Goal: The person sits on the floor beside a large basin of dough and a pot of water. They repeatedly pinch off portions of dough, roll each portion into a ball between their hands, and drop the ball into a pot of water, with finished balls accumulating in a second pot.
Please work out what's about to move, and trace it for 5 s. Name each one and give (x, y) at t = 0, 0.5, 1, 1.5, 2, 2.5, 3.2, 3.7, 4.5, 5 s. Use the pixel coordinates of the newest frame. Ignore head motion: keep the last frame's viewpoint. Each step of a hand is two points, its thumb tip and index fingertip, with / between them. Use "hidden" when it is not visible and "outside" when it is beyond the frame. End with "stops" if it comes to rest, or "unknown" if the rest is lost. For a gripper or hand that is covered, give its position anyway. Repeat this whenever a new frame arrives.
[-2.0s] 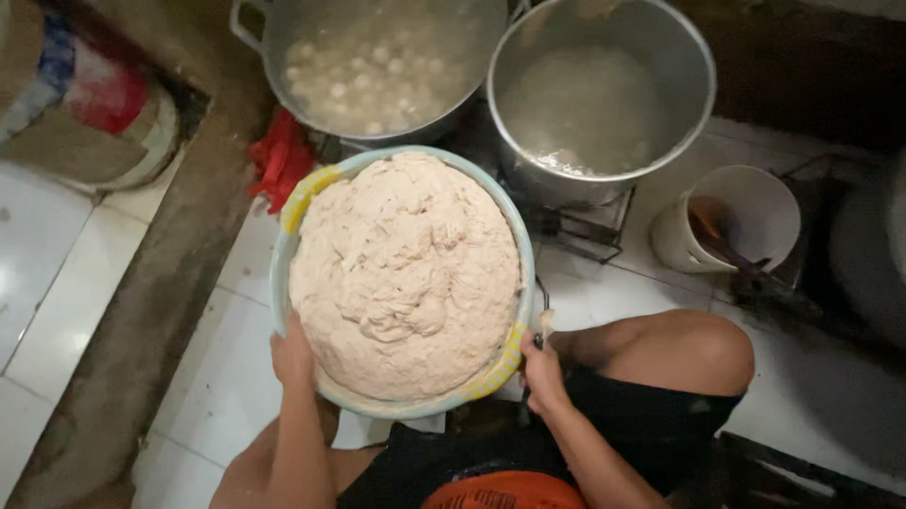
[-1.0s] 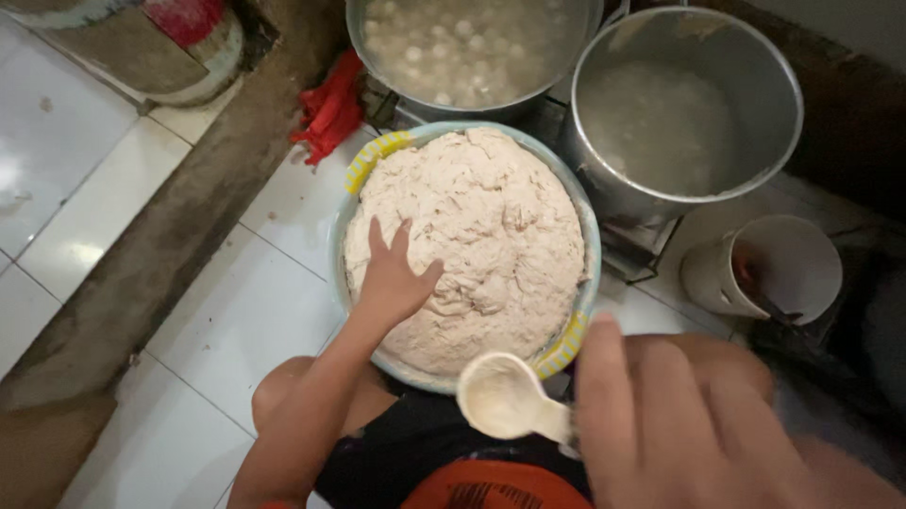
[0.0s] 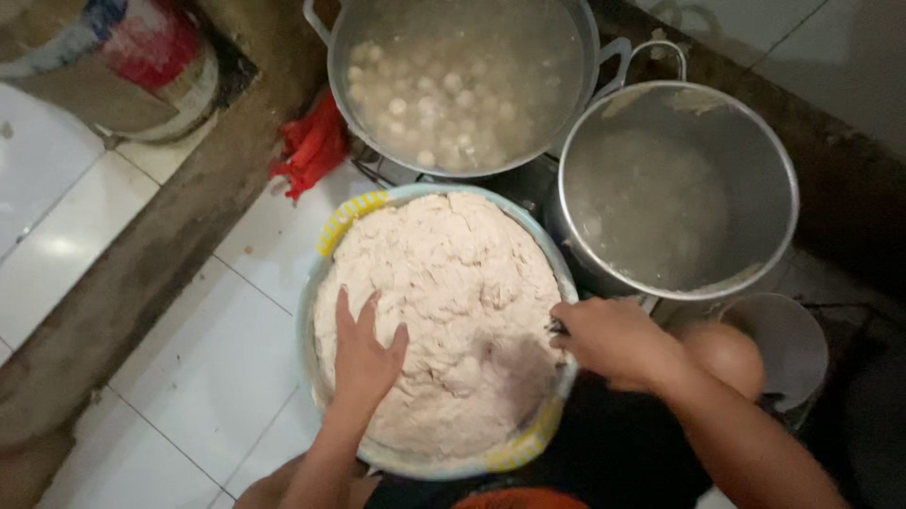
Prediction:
small white scoop with black handle: (556, 327) (665, 326) (607, 224) (725, 302) (827, 322) (780, 328) (665, 215) (691, 224) (792, 245) (727, 226)
left hand: (404, 329)/(376, 290) (411, 351)/(383, 307) (411, 316)/(391, 284) outside outside (475, 296)/(450, 255) (472, 253)/(435, 212) (566, 273)/(521, 219) (585, 236)/(562, 235) (557, 276)/(530, 258)
right hand: (556, 342)/(563, 327) (646, 352)/(656, 313) (593, 248)/(609, 228) (685, 334)/(680, 304) (767, 330)/(766, 306) (740, 343)/(737, 322) (667, 242)/(671, 211) (686, 249)/(692, 238) (772, 261)/(777, 274) (735, 255)/(752, 240)

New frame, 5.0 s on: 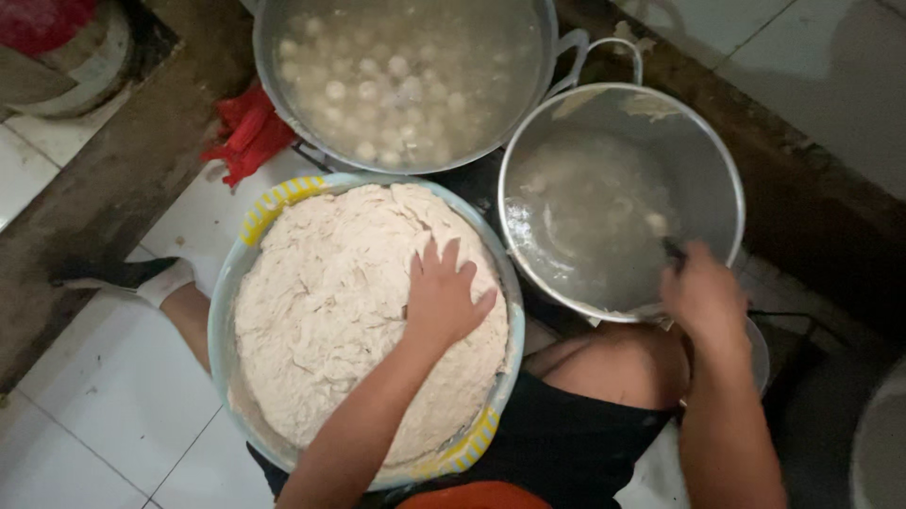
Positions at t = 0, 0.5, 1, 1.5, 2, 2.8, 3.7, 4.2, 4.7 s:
small white scoop with black handle: (665, 239) (539, 290) (560, 260) (525, 304) (581, 252) (565, 255) (562, 264) (523, 307) (565, 272)
left hand: (495, 288)/(470, 268) (514, 290)/(494, 294) (513, 298)/(490, 294) (518, 293)/(503, 293) (523, 300)/(499, 299) (498, 273)/(469, 263) (515, 301)/(494, 295) (517, 289)/(503, 287) (514, 296)/(490, 298)
right hand: (671, 269)/(688, 254) (569, 321)/(561, 297) (586, 292)/(575, 263) (553, 327)/(538, 296) (599, 279)/(595, 256) (590, 278)/(586, 252) (590, 283)/(583, 257) (555, 332)/(538, 307) (589, 303)/(583, 278)

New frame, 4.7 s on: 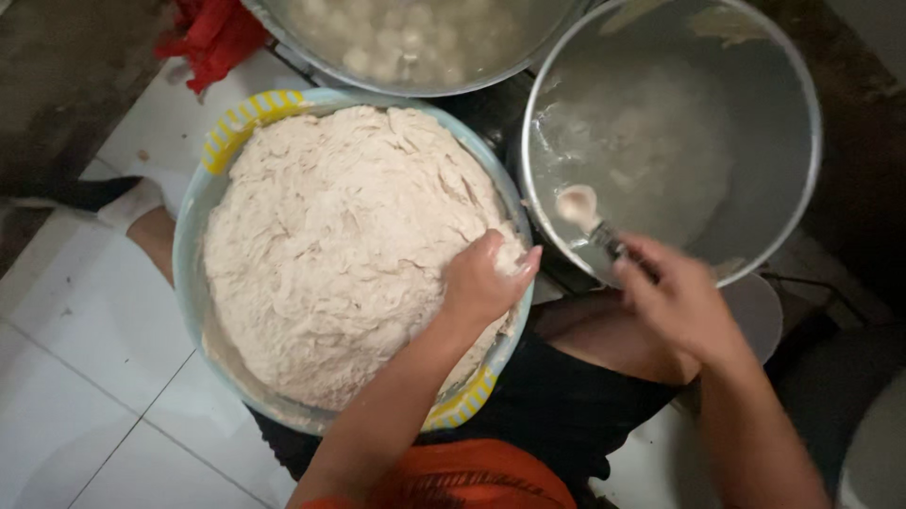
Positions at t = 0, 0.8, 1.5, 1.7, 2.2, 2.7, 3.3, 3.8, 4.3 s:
small white scoop with black handle: (597, 229) (495, 290) (627, 209) (644, 200) (535, 266) (593, 226) (549, 266) (566, 260) (599, 220)
left hand: (534, 254)/(505, 253) (441, 218)/(418, 202) (483, 265)/(444, 226) (505, 253)/(475, 236) (518, 255)/(494, 249) (524, 267)/(497, 249) (524, 272)/(509, 251) (525, 266)/(499, 260) (464, 218)/(414, 180)
right hand: (622, 269)/(617, 238) (526, 317)/(508, 283) (657, 226)/(650, 222) (666, 237)/(660, 216) (555, 301)/(547, 266) (621, 256)/(618, 222) (581, 300)/(565, 262) (592, 299)/(587, 259) (614, 266)/(607, 224)

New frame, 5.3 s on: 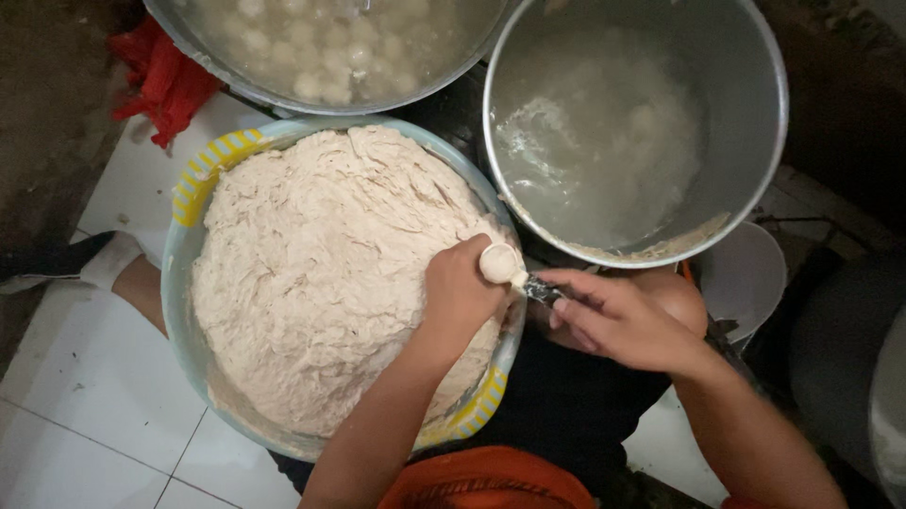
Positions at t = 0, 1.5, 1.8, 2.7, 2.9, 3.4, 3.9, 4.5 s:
small white scoop with black handle: (525, 281) (545, 271) (535, 282) (538, 274) (522, 287) (603, 197) (526, 288) (584, 184)
left hand: (514, 259)/(491, 264) (521, 267)/(501, 261) (521, 275)/(508, 261) (512, 274)/(487, 269) (512, 266)/(497, 265) (517, 258)/(492, 255) (516, 272)/(497, 256) (485, 263)/(440, 256)
right hand: (558, 309)/(533, 276) (582, 298)/(567, 261) (574, 310)/(550, 280) (564, 305)/(550, 272) (556, 318)/(537, 288) (629, 224)/(628, 192) (555, 315)/(534, 285) (615, 207)/(610, 172)

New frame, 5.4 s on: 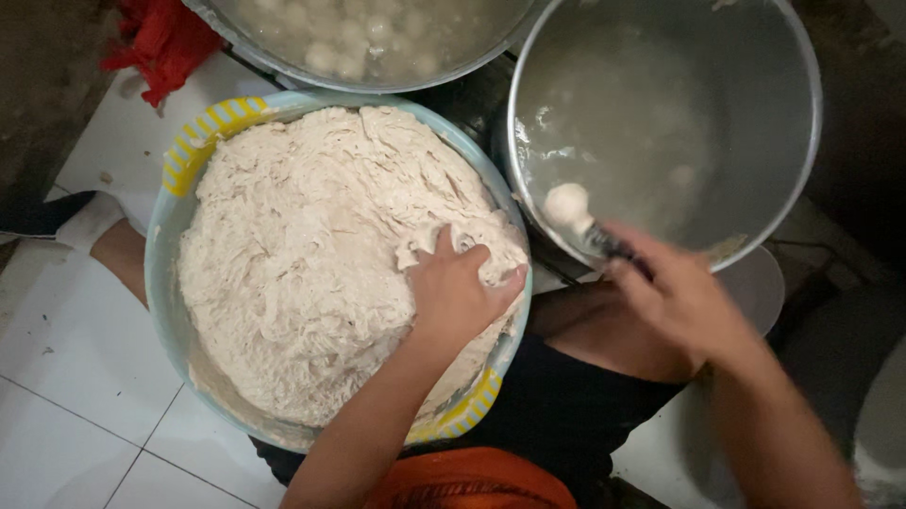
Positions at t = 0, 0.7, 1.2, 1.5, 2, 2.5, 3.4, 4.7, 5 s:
small white scoop with black handle: (590, 230) (532, 295) (624, 197) (539, 285) (613, 166) (624, 169) (591, 199) (787, 280) hidden
left hand: (517, 276)/(488, 261) (524, 268)/(504, 267) (521, 265)/(496, 262) (525, 271)/(504, 264) (504, 300)/(491, 267) (500, 235)/(486, 237) (527, 261)/(494, 244) (481, 269)/(445, 229) (465, 297)/(430, 252)
right hand: (618, 275)/(602, 232) (571, 327)/(546, 298) (642, 238)/(637, 205) (568, 322)/(554, 281) (632, 211)/(628, 164) (630, 213)/(643, 178) (627, 233)/(617, 196) (774, 275)/(782, 259) (681, 293)/(687, 286)

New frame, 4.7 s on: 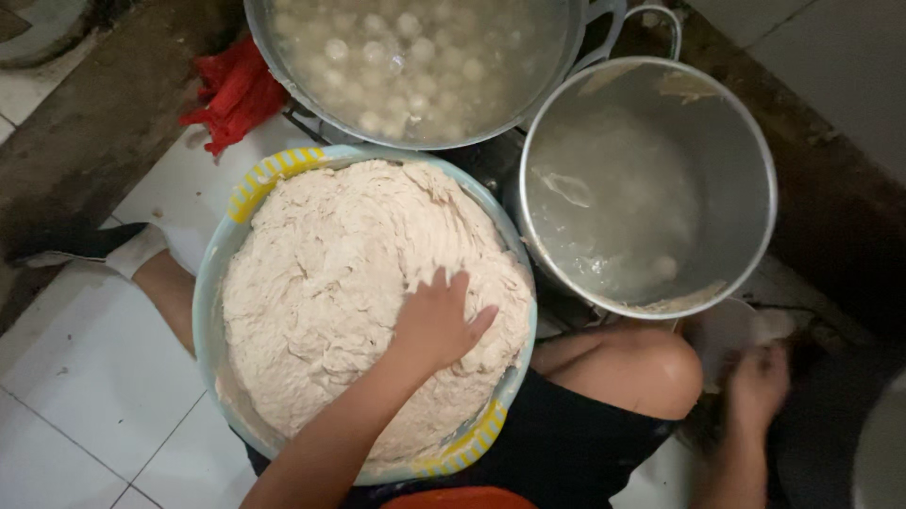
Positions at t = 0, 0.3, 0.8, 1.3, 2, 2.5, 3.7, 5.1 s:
small white scoop with black handle: (766, 339) hidden hidden hidden (815, 337) (547, 305) (544, 311) (552, 278)
left hand: (490, 312)/(458, 276) (474, 337)/(444, 296) (448, 331)/(392, 285) (340, 282)/(269, 260) (485, 250)/(441, 211) (525, 302)/(497, 297) (532, 297)/(516, 287) (485, 293)/(456, 266)
right hand: (754, 334)/(760, 320) (673, 352)/(679, 347) (650, 330)/(657, 328) (635, 317)/(646, 315) (793, 353)/(833, 352) (573, 339)/(562, 295) (583, 346)/(563, 316) (591, 313)/(573, 280)

